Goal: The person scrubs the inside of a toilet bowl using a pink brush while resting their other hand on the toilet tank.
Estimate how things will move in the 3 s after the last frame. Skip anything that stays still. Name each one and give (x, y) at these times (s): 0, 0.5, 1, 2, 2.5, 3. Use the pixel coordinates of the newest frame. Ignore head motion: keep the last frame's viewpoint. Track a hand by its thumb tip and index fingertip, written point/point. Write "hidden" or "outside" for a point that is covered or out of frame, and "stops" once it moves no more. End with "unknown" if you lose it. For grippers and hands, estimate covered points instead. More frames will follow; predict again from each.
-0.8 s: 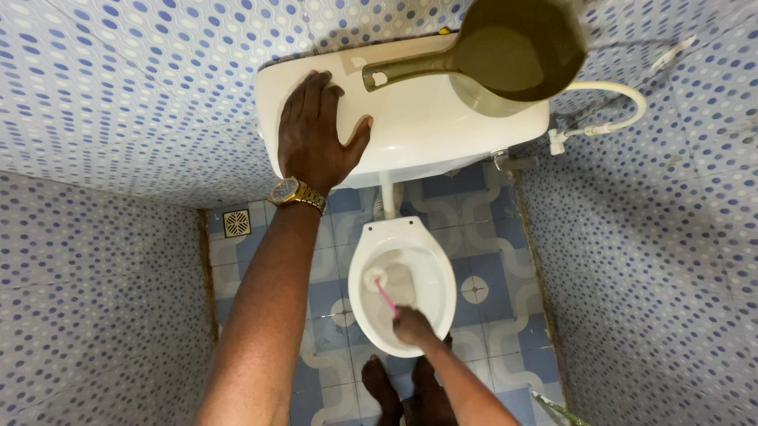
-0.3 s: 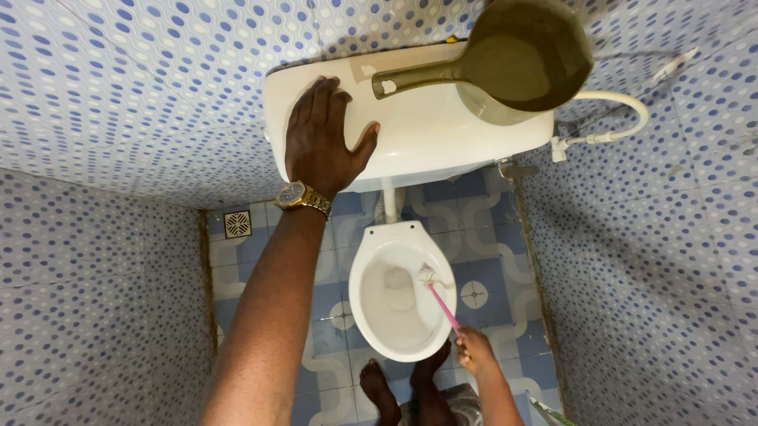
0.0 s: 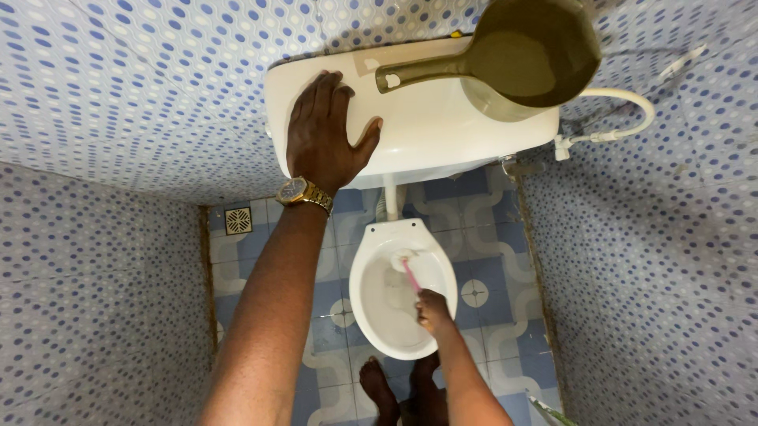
pink toilet brush: (412, 277) (401, 344) (433, 337) (415, 351) (424, 350) (439, 334)
olive green water dipper: (527, 57) (527, 57) (527, 57) (531, 56) (500, 181) (420, 269)
left hand: (375, 121)/(348, 94) (377, 121)/(350, 95) (376, 118)/(350, 90) (472, 99)/(428, 83) (434, 211)/(393, 196) (370, 295)/(343, 284)
right hand: (417, 294)/(414, 294) (419, 373)/(416, 361) (451, 368)/(446, 356) (424, 376)/(424, 369) (436, 373)/(436, 370) (449, 358)/(443, 349)

